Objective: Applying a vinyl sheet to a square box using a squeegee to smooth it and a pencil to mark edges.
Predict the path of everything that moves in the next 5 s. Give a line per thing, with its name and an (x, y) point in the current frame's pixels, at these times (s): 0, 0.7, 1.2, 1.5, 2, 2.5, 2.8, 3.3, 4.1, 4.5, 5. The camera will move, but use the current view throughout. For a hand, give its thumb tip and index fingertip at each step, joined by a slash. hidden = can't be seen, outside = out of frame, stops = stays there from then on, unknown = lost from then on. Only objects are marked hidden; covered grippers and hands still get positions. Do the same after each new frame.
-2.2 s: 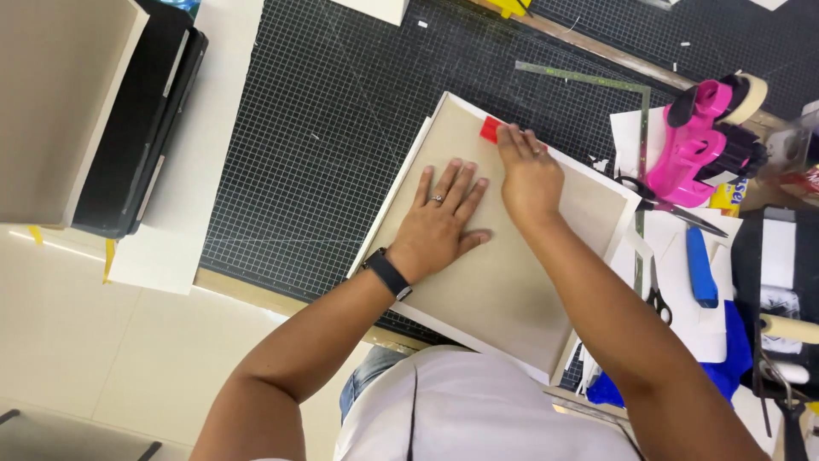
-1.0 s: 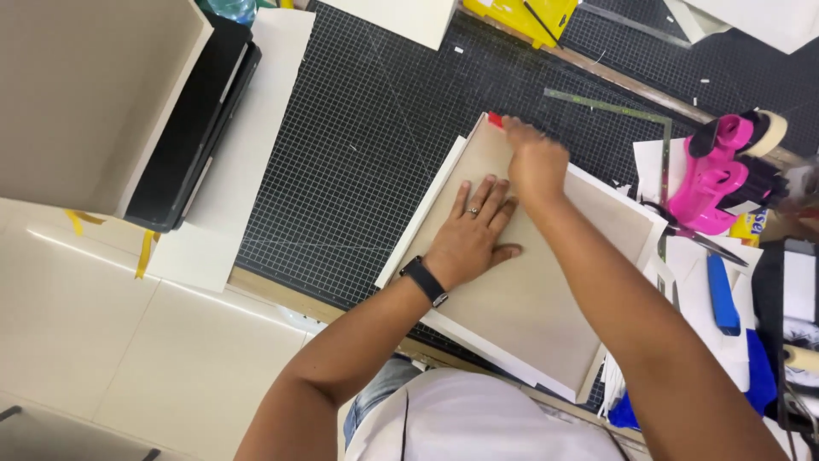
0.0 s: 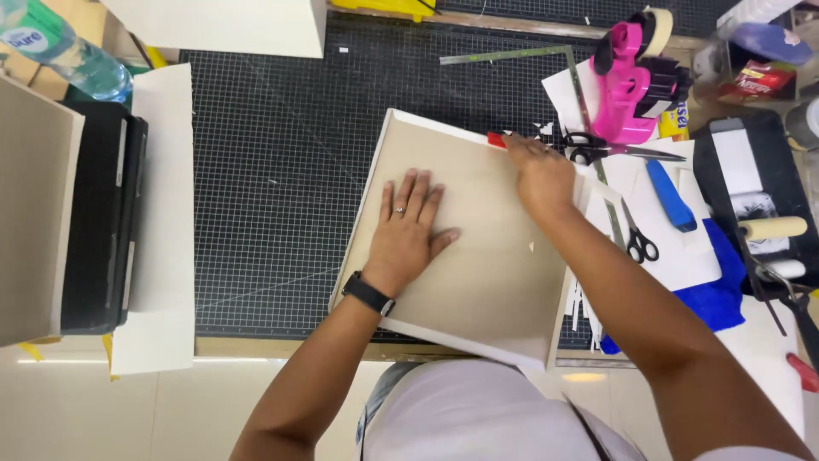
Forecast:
square cardboard box with white edges: (461, 239) (461, 239) (474, 239) (441, 234) (381, 209) stops
red plastic squeegee: (503, 142) (544, 175) (596, 144) (584, 189) (533, 244) (532, 269) (538, 257) (529, 259) (490, 173) (447, 84) (501, 221)
left hand: (459, 237)/(442, 188) (464, 237)/(449, 187) (424, 282)/(387, 255) (404, 273)/(313, 261) (434, 169)/(411, 139) stops
right hand: (524, 155)/(502, 140) (565, 195)/(550, 176) (606, 150)/(608, 133) (589, 195)/(576, 179) (541, 248)/(529, 224) (539, 269)/(525, 256) (542, 261)/(531, 240) (535, 261)/(523, 245) (498, 175)/(487, 159) (453, 89)/(442, 73) (512, 226)/(498, 209)

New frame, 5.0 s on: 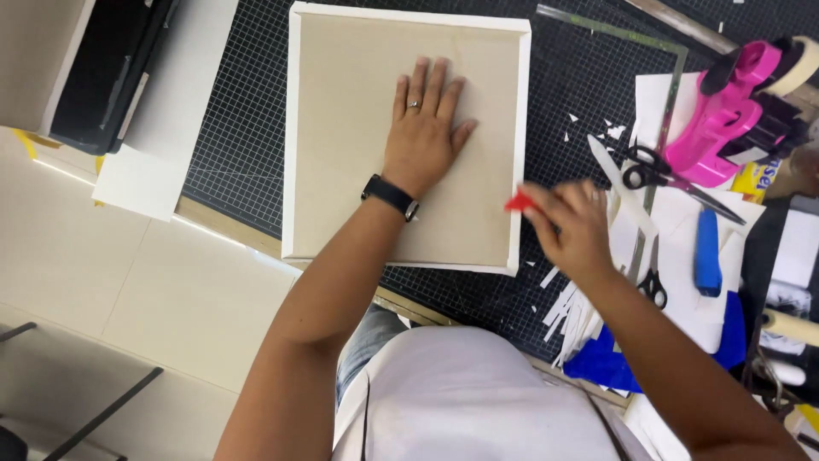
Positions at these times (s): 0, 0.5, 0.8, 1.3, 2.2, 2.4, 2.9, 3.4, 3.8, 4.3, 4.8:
square cardboard box with white edges: (406, 138) (404, 142) (434, 148) (485, 183) (489, 176) stops
red plastic squeegee: (521, 201) (521, 298) (574, 239) (604, 210) (618, 93) (647, 87) (635, 87) (584, 269) (589, 305) (573, 305) (573, 305)
thin long-handled brush: (753, 383) (753, 383) (753, 383) (753, 383) (753, 383) (753, 383) (753, 383) (753, 383) (753, 383) (756, 395) outside
left hand: (475, 121)/(461, 78) (358, 38)/outside (341, 80)/(292, 33) (516, 208)/(533, 152) (571, 182)/(575, 127) (573, 181)/(577, 128) (571, 182)/(577, 129) (571, 181)/(574, 132) (598, 246)/(609, 188) (624, 238)/(640, 177) (492, 106)/(502, 57)
right hand: (530, 210)/(524, 187) (537, 291)/(507, 285) (598, 236)/(574, 224) (598, 223)/(604, 220) (632, 117)/(641, 82) (638, 111)/(667, 83) (637, 109)/(648, 78) (595, 272)/(589, 262) (604, 319)/(614, 304) (743, 403)/(771, 417) outside

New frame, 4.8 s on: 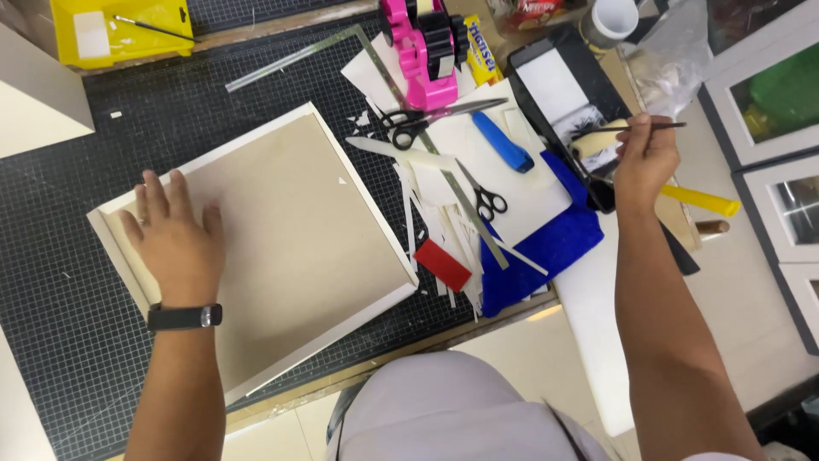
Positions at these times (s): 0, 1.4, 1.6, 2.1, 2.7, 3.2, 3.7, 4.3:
square cardboard box with white edges: (256, 250) (253, 289) (253, 289) (253, 289) (253, 289) (258, 287) stops
thin long-handled brush: (631, 128) (365, 106) (329, 112) (395, 182) (477, 234) (472, 244) (441, 254) (470, 284)
left hand: (208, 206)/(173, 172) (378, 224)/(351, 188) (378, 223)/(352, 189) (361, 265)/(332, 231) (253, 298)/(261, 256) (332, 263)/(359, 181) (337, 265)/(365, 208) (338, 262)/(368, 218)
right hand: (645, 115)/(632, 119) (347, 104)/(341, 112) (308, 115)/(307, 124) (372, 184)/(372, 194) (454, 236)/(447, 240) (447, 244)/(442, 248) (419, 255)/(412, 254) (449, 282)/(443, 288)

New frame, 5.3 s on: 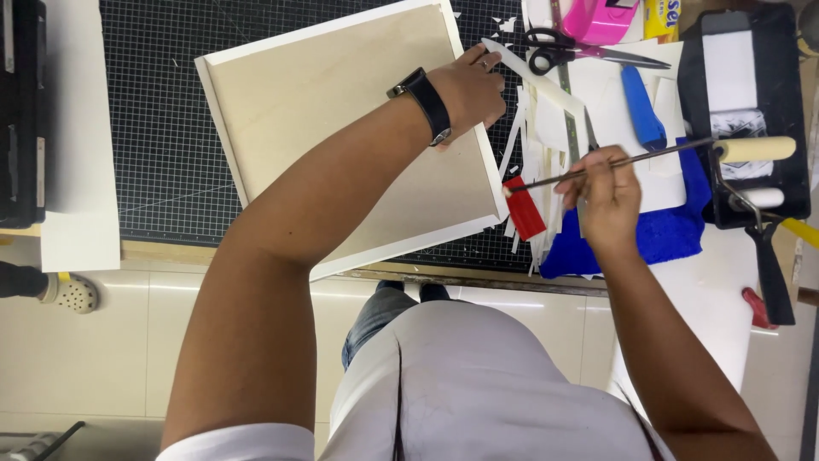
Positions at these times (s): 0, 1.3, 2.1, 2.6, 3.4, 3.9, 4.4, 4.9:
thin long-handled brush: (609, 165) (566, 121) (562, 104) (543, 70) (498, 6) (523, 10) outside outside
left hand: (433, 153)/(481, 129) (431, 134)/(472, 89) (427, 102)/(464, 50) (418, 61)/(451, 5) (417, 30)/outside stops
right hand: (595, 157)/(582, 166) (544, 113)/(523, 140) (543, 99)/(534, 122) (511, 61)/(507, 81) outside/(470, 12) outside/(504, 25) outside outside

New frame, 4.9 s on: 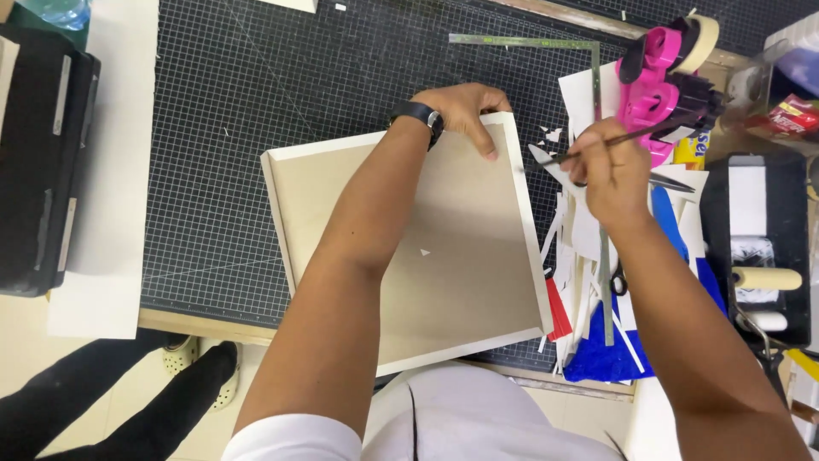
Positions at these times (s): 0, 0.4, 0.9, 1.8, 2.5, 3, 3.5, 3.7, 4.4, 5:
square cardboard box with white edges: (407, 243) (407, 246) (406, 248) (404, 248) (403, 248) (403, 245) (403, 242) (402, 241) (393, 234) (416, 246)
thin long-handled brush: (604, 143) (612, 129) (589, 95) (594, 45) (611, 97) (601, 146) (627, 158) (626, 162) (676, 255) (806, 360)
left hand: (492, 159)/(505, 129) (491, 159)/(505, 128) (489, 161)/(501, 131) (488, 158)/(502, 128) (490, 159)/(501, 128) (496, 159)/(506, 128) (494, 159)/(505, 125) (495, 157)/(504, 123) (490, 152)/(506, 116) (511, 232)/(516, 213)
right hand: (590, 133)/(578, 147) (588, 131)/(579, 147) (597, 80)/(584, 94) (581, 40)/(568, 60) (597, 91)/(583, 107) (578, 135)/(560, 139) (596, 141)/(580, 150) (593, 152)/(580, 164) (656, 236)/(642, 243) (757, 337)/(763, 344)

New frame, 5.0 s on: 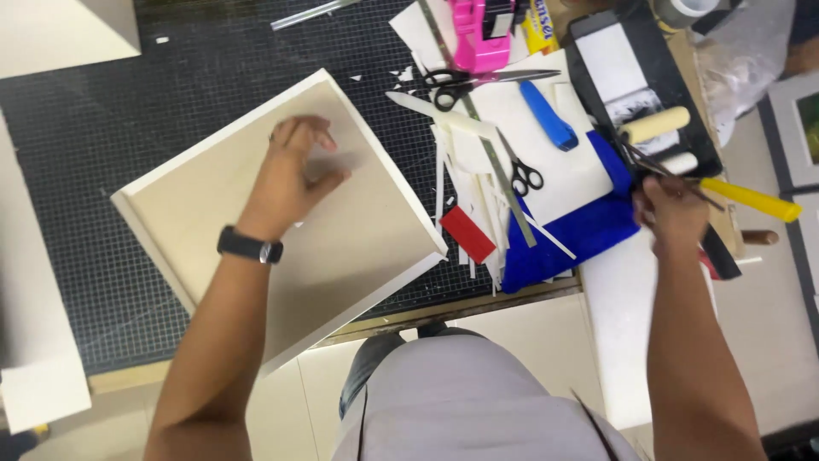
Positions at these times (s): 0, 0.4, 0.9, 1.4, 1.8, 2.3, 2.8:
red plastic squeegee: (467, 234) (462, 229) (413, 181) (323, 79) (326, 64) (332, 78) (471, 284)
thin long-handled brush: (678, 182) (639, 200) stops
left hand: (342, 172)/(328, 152) (342, 183)/(315, 169) (337, 147)/(315, 139) (338, 144)/(312, 137) stops
right hand: (645, 181)/(653, 186) (460, 241)/(476, 209) (408, 198)/(406, 178) (332, 87)/(316, 72) (336, 78)/(324, 62) (340, 91)/(329, 77) (473, 294)/(463, 294)

